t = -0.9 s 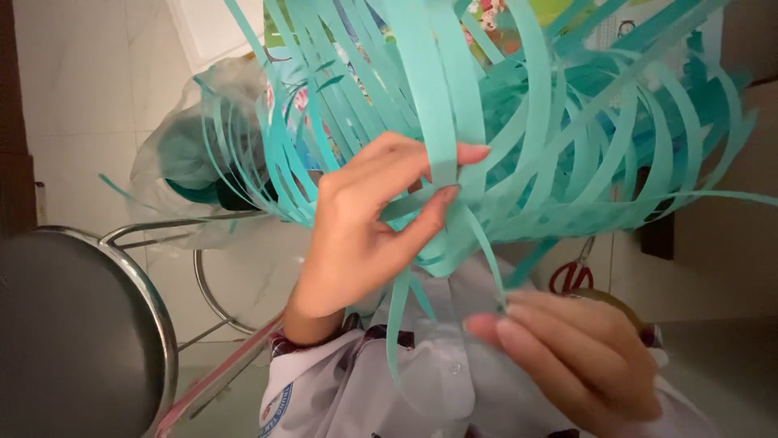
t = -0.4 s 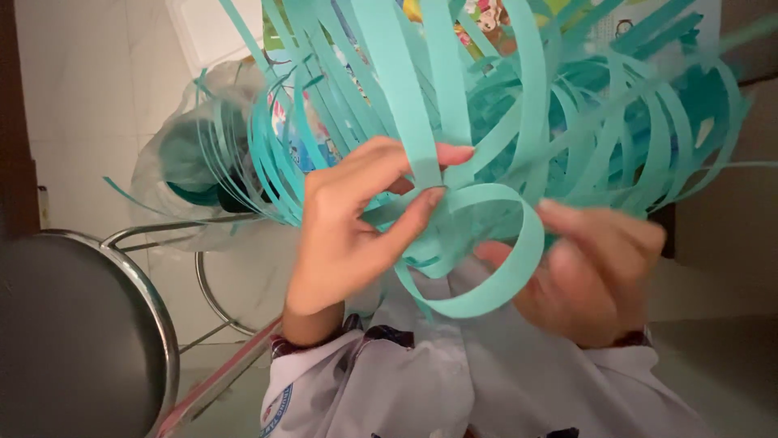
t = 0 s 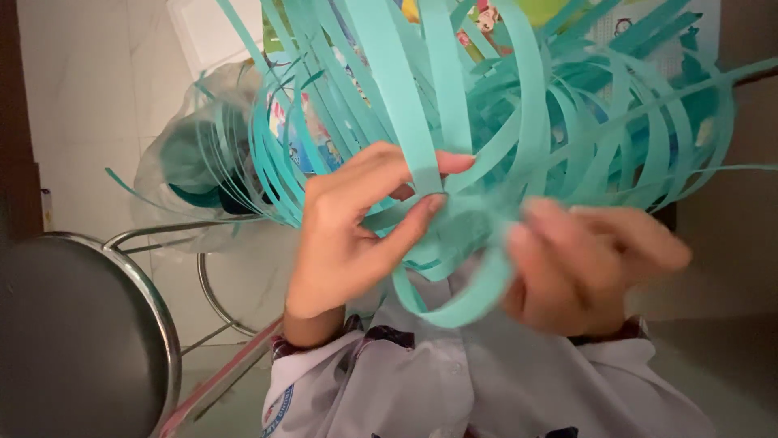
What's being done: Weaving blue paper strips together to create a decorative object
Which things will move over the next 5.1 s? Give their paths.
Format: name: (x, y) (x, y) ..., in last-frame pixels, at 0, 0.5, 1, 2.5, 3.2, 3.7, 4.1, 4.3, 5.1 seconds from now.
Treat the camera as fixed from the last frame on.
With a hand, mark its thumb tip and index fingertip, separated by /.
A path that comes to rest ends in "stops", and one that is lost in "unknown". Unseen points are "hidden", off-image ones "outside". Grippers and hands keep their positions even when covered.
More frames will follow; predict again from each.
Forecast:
woven turquoise paper strip piece: (447, 195) (443, 194) (454, 213) (438, 196) (442, 194) (442, 201) (448, 198) (460, 198) (464, 207)
left hand: (438, 190)/(462, 169) (429, 190)/(452, 169) (439, 212)/(468, 215) (413, 182)/(425, 173) (403, 188)/(411, 168) (404, 200)/(411, 191) (409, 196)/(422, 182) (460, 221)/(441, 185) (444, 198)/(455, 195)
right hand: (521, 247)/(530, 225) (590, 206)/(574, 202) (503, 194)/(444, 176) (725, 178)/(692, 166) (545, 207)/(534, 191) (533, 217)/(518, 174) (513, 196)/(513, 185) (512, 191)/(513, 177) (515, 190)/(525, 180)

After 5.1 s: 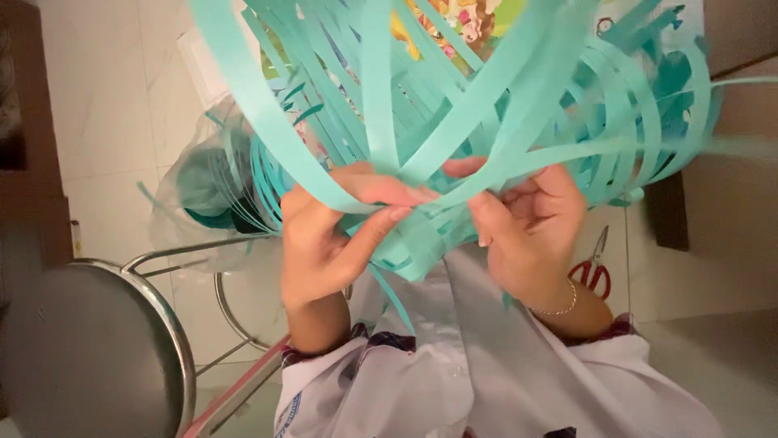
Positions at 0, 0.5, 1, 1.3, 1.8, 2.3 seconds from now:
woven turquoise paper strip piece: (428, 209) (432, 210) (419, 206) (420, 198) (403, 183) (413, 182)
left hand: (402, 202)/(413, 199) (405, 201)/(422, 197) (395, 190)/(406, 145) (397, 181)/(429, 141) (366, 165)/(380, 109) (392, 162)/(370, 158)
right hand: (480, 191)/(489, 181) (514, 174)/(506, 194) (519, 203)/(519, 136) (531, 230)/(531, 142) (447, 219)/(467, 176) (440, 199)/(476, 186)

